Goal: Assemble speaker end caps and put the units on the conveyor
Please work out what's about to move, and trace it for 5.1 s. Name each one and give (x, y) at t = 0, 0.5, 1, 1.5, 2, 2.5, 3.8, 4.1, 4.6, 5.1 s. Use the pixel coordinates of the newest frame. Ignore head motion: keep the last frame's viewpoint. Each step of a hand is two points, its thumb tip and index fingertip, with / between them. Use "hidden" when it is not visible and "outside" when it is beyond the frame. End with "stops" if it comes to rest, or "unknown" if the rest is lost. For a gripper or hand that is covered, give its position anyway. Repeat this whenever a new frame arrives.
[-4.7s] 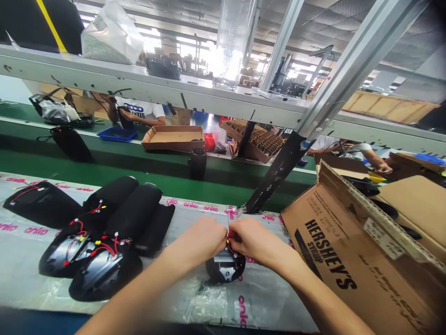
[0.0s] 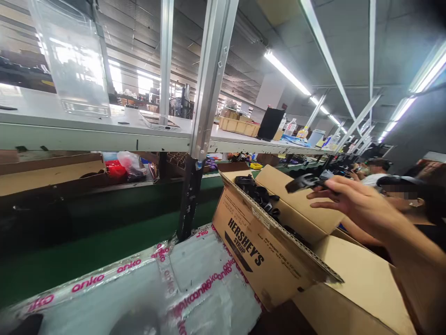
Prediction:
black cylindrical speaker body with wires: (136, 324) (136, 324) (136, 324) outside outside outside outside outside outside outside
black round end cap with strap: hidden outside (198, 302) (173, 295) (172, 292) (163, 296) (162, 315) (161, 317) outside outside

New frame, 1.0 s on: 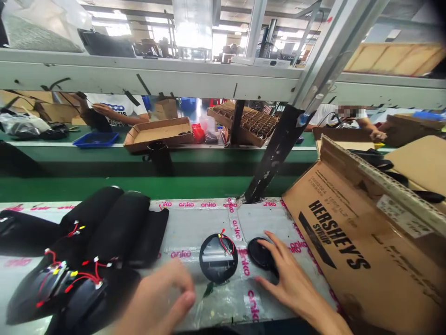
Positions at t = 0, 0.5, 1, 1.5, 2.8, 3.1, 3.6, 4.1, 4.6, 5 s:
black cylindrical speaker body with wires: (218, 258) (225, 258) (226, 257) (223, 258) (222, 258) (221, 257) (215, 258) (213, 256) (210, 254) (219, 255)
black round end cap with strap: (262, 253) (247, 238) (249, 235) (246, 235) (246, 248) (245, 248) (229, 254) (228, 257) stops
left hand: (198, 281)/(199, 291) (229, 243)/(226, 243) (233, 250)/(233, 247) (229, 249)/(235, 250) (229, 247)/(230, 252) (229, 244)/(230, 247) (221, 255)/(230, 244) (221, 262)/(231, 245) (222, 259)/(221, 241) (210, 245)/(223, 235)
right hand: (264, 271)/(260, 245) (259, 227)/(236, 225) (260, 235)/(243, 217) (257, 245)/(237, 219) (249, 272)/(246, 231) (242, 268)/(242, 229) (223, 294)/(228, 228) (236, 279)/(227, 230) (235, 279)/(224, 232) (226, 289)/(224, 230)

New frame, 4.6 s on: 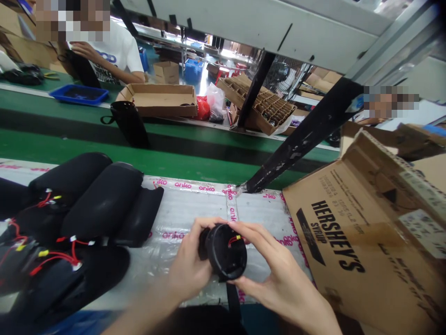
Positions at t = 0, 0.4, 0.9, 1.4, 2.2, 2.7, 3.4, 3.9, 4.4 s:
black cylindrical speaker body with wires: (211, 248) (230, 244) (238, 243) (232, 251) (230, 255) (238, 254) (224, 252) (199, 161) (198, 141)
black round end cap with strap: hidden (240, 238) (256, 236) (245, 249) (241, 257) hidden (229, 251) (203, 147) (199, 125)
black cylindrical speaker body with wires: (73, 281) (73, 281) (73, 281) (73, 281) (73, 281) (73, 281) (73, 281) (73, 281) (47, 302)
left hand: (221, 250)/(223, 232) (210, 236)/(224, 225) (203, 236)/(220, 220) (203, 263)/(207, 228) (211, 278)/(218, 222) (211, 227)/(228, 227) (214, 227)/(230, 228) unknown
right hand: (233, 273)/(230, 225) (222, 280)/(229, 222) (238, 246)/(241, 233) (238, 253)/(237, 241) (238, 249)/(235, 237) (241, 250)/(235, 237) (228, 272)/(235, 231) (197, 176)/(209, 162) (203, 148)/(209, 143)

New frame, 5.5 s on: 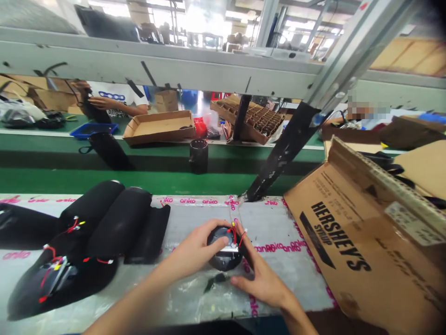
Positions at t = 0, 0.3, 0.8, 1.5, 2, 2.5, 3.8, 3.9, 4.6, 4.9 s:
black cylindrical speaker body with wires: (225, 248) (226, 250) (226, 248) (226, 246) (226, 255) (226, 256) (227, 258) (230, 258) (235, 246) (235, 247)
left hand: (228, 239)/(233, 226) (229, 238)/(235, 228) (230, 238)/(230, 222) (222, 233)/(228, 227) (223, 240)/(222, 231) (221, 242)/(224, 237) (211, 246)/(214, 249) (215, 240)/(217, 245) (222, 261)/(223, 257) (226, 265)/(224, 263)
right hand: (227, 276)/(232, 227) (241, 234)/(234, 228) (225, 217)/(231, 220) (231, 227)/(228, 230) (228, 234)/(234, 237) (242, 246)/(240, 255) (235, 290)/(234, 233) (227, 287)/(231, 232) (253, 266)/(243, 223) (235, 274)/(234, 275)

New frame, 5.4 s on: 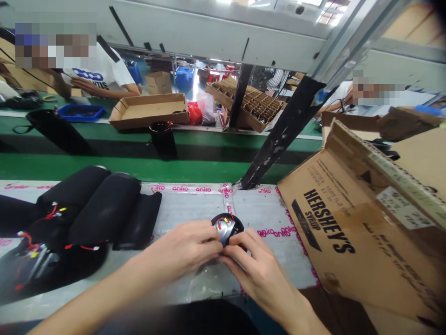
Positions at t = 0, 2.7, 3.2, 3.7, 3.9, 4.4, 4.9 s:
black cylindrical speaker body with wires: (226, 232) hidden hidden (198, 230) (202, 234) (205, 235) (209, 234)
black round end cap with strap: hidden hidden outside (254, 256) (238, 238) (234, 232) (241, 221)
right hand: (226, 259)/(221, 259) (394, 215)/(398, 206) outside (271, 281)/(269, 258) (244, 236)/(246, 224) (235, 247)/(230, 217) (253, 231)/(232, 204)

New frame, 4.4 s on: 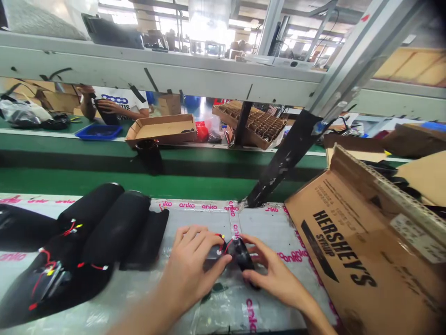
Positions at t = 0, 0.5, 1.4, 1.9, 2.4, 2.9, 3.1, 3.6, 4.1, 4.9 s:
black cylindrical speaker body with wires: (213, 258) (216, 257) (215, 258) (215, 255) (213, 259) (213, 260) (214, 259) (211, 262) (212, 261) (212, 267)
black round end cap with strap: (241, 255) (248, 243) (247, 250) (247, 250) (243, 252) (243, 254) (240, 255) (244, 253) (245, 253) (239, 253)
right hand: (242, 272)/(236, 238) (261, 256)/(239, 224) (254, 272)/(240, 230) (263, 275)/(243, 231) (254, 276)/(243, 231) (248, 276)/(241, 231) (250, 284)/(239, 235) (253, 281)/(242, 233) (256, 276)/(241, 231) (250, 275)/(237, 232)

